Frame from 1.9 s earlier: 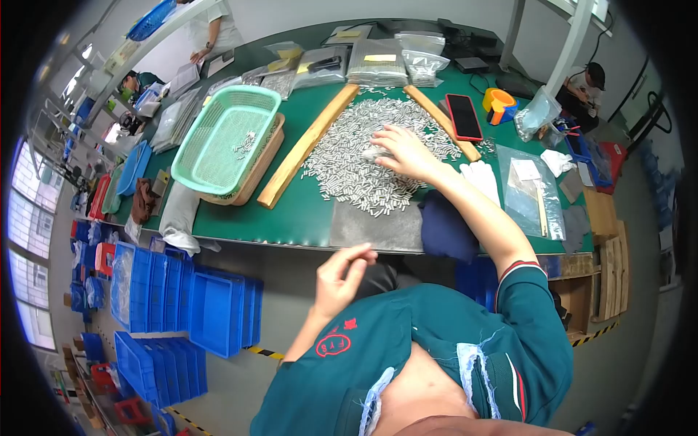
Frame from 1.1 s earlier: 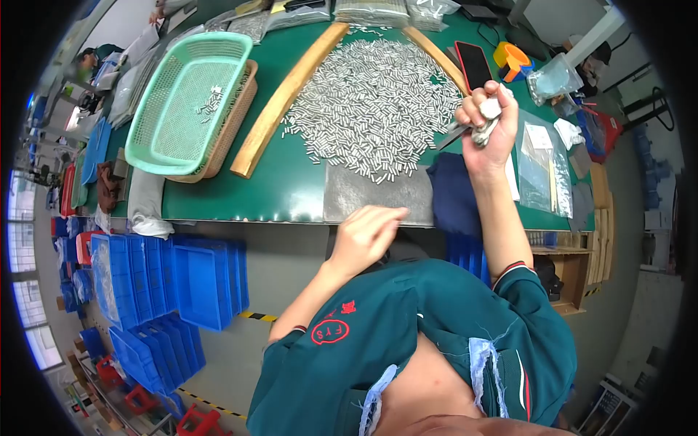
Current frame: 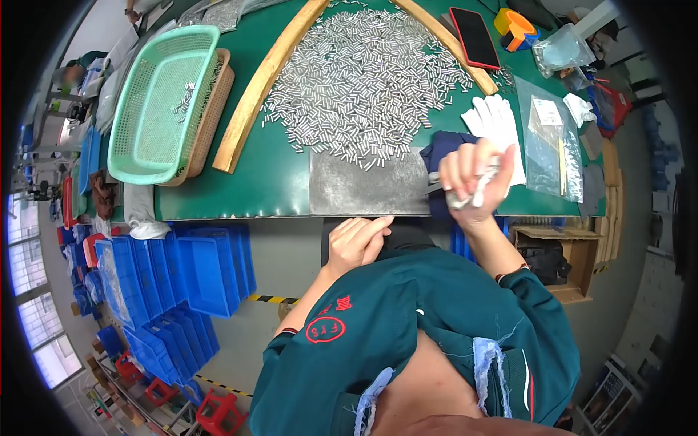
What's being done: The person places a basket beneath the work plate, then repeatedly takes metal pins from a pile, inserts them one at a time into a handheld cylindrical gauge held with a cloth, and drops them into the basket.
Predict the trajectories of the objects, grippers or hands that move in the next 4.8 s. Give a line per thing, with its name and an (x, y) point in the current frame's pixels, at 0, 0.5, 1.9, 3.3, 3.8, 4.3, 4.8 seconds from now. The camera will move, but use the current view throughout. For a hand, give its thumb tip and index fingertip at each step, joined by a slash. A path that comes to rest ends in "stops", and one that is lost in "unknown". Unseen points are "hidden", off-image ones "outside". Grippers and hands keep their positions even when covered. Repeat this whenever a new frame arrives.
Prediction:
cloth-wrapped metal gauge tool: (467, 190) (501, 207) (540, 198) (443, 161) (435, 180) (454, 171) (440, 169)
folded navy cloth: (446, 161) (460, 173) (461, 182) (487, 175) stops
left hand: (380, 230)/(387, 218) (456, 195)/(430, 196) (486, 211)/(492, 212) (345, 191)/(358, 179) (340, 181)/(344, 170) (360, 171)/(360, 164) (367, 175)/(363, 168)
right hand: (512, 144)/(481, 173) (523, 154)/(524, 178) (567, 142)/(572, 170) (469, 115)/(449, 129) (446, 142)/(434, 167) (492, 117)/(477, 151) (460, 124)/(436, 138)

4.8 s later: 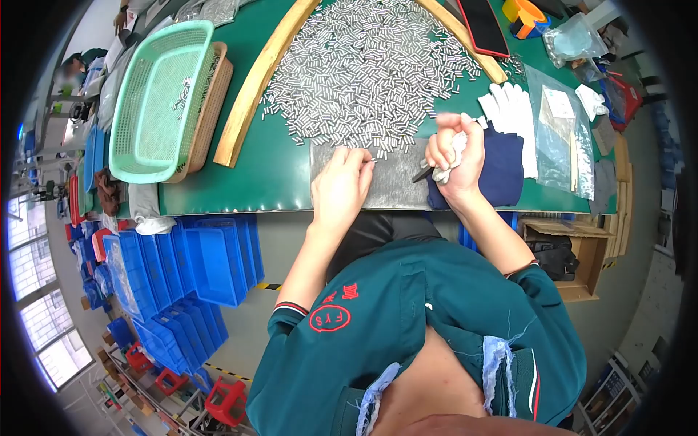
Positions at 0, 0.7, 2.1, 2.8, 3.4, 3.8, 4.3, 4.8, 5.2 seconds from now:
cloth-wrapped metal gauge tool: (445, 162) (445, 172) (443, 175) (442, 176) (438, 175) (439, 170) (440, 161) (439, 146) (449, 178)
green plastic basket: (161, 102) (161, 102) (161, 102) (161, 102) (161, 102) (160, 104) (149, 121) (301, 301) (350, 248)
small metal pin: (372, 160) (388, 172) (404, 178) (386, 183) hidden hidden hidden hidden hidden
left hand: (369, 167)/(365, 161) (385, 176)/(380, 173) (402, 187)/(397, 181) (381, 185)/(379, 178) (203, 126)/(199, 124) (131, 174)/(113, 198) (131, 193)/(138, 183) (242, 346)/(245, 332) (288, 282)/(288, 272)
right hand: (467, 115)/(441, 130) (472, 127)/(454, 162) (465, 127)/(455, 162) (463, 125)/(453, 161) (462, 122)/(455, 158) (464, 118)/(458, 152) (468, 109)/(462, 140) (468, 101)/(459, 126) (478, 125)/(466, 154)

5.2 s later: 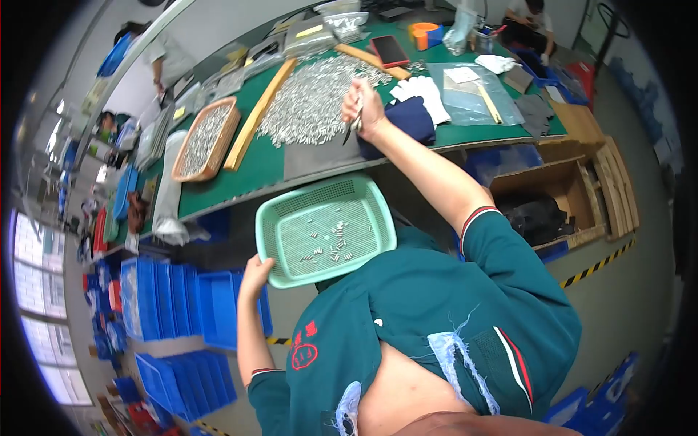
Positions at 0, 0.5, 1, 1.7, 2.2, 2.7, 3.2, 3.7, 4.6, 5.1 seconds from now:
green plastic basket: (325, 230) (344, 212) (352, 210) stops
left hand: (272, 260)/(274, 257) (297, 228)/(292, 225) (318, 149)/(315, 146) (342, 154)/(339, 150) (342, 155)/(339, 151) (342, 154)/(338, 150) (339, 156)/(338, 151) (332, 151)/(329, 149) (341, 154)/(338, 148) (343, 154)/(339, 151)
right hand: (355, 79)/(356, 97) (359, 89)/(362, 108) (353, 97)/(356, 120) (361, 96)/(361, 117) (355, 104)/(358, 125) (362, 97)/(363, 116) (362, 97)/(363, 119) (365, 94)/(363, 114) (361, 98)/(365, 118) (354, 106)/(360, 128)

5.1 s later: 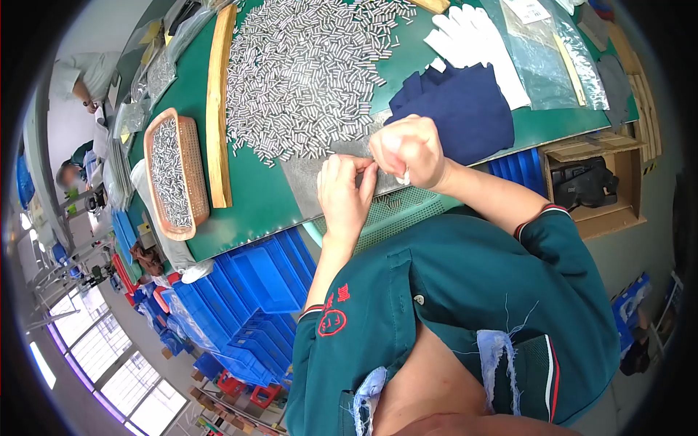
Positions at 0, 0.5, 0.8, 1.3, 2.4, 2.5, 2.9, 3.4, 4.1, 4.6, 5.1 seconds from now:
cloth-wrapped metal gauge tool: (402, 170) (407, 155) (402, 159) (403, 158) (403, 158) (403, 158) (405, 152) (404, 153) (407, 155) (406, 160) (402, 167)
left hand: (374, 168)/(367, 167) (371, 167)/(366, 164) (372, 168)/(368, 165) (368, 173)/(359, 170) (371, 171)/(364, 172) (371, 172)/(364, 171) (377, 186)/(370, 181) (365, 160)/(355, 158) (375, 168)/(368, 163) stops
right hand: (390, 127)/(407, 162) (404, 100)/(414, 142) (394, 114)/(405, 149) (394, 103)/(407, 144) (396, 101)/(407, 144) (396, 103)/(406, 146) (407, 91)/(410, 134) (401, 97)/(407, 139) (404, 97)/(412, 139) (398, 110)/(408, 150) (395, 115)/(406, 155)

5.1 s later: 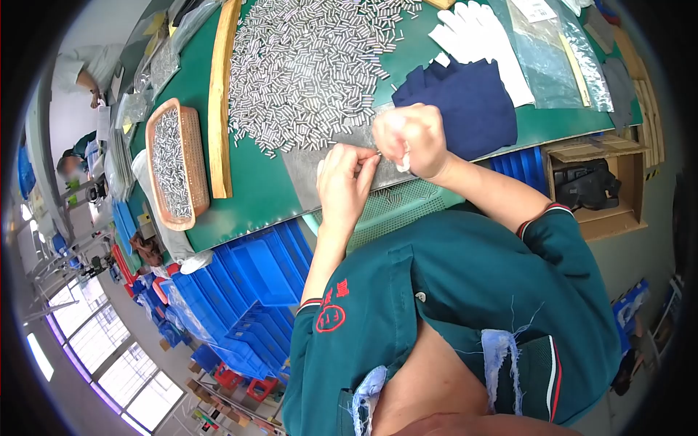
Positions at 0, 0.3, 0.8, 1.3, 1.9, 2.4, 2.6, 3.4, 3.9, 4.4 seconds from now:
left hand: (377, 162)/(370, 160) (373, 167)/(375, 158) (370, 167)/(361, 161) (373, 168)/(367, 161) (364, 166)/(359, 159) (376, 162)/(373, 157) (376, 162)/(372, 157) (375, 163)/(372, 157) (376, 163)/(372, 156) (348, 140)/(338, 140)
right hand: (397, 107)/(408, 147) (404, 92)/(411, 135) unknown

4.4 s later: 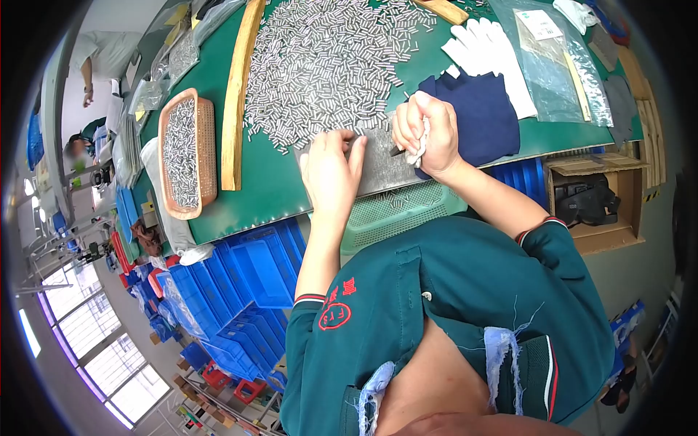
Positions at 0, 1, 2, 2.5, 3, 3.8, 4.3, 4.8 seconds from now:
cloth-wrapped metal gauge tool: (417, 148) (417, 149) (412, 166) (417, 153) (415, 151) (416, 156) (415, 156) (409, 164)
left hand: (361, 141)/(351, 140) (371, 138)/(358, 133) (384, 163)/(378, 161) (384, 164)/(379, 161) (384, 165)/(381, 159) (382, 170)/(376, 166) stops
right hand: (424, 92)/(424, 132) (421, 93)/(423, 134) (407, 129)/(415, 161) (418, 102)/(421, 139) (415, 108)/(417, 143) (409, 104)/(419, 145) (406, 105)/(417, 145) (404, 114)/(413, 150)

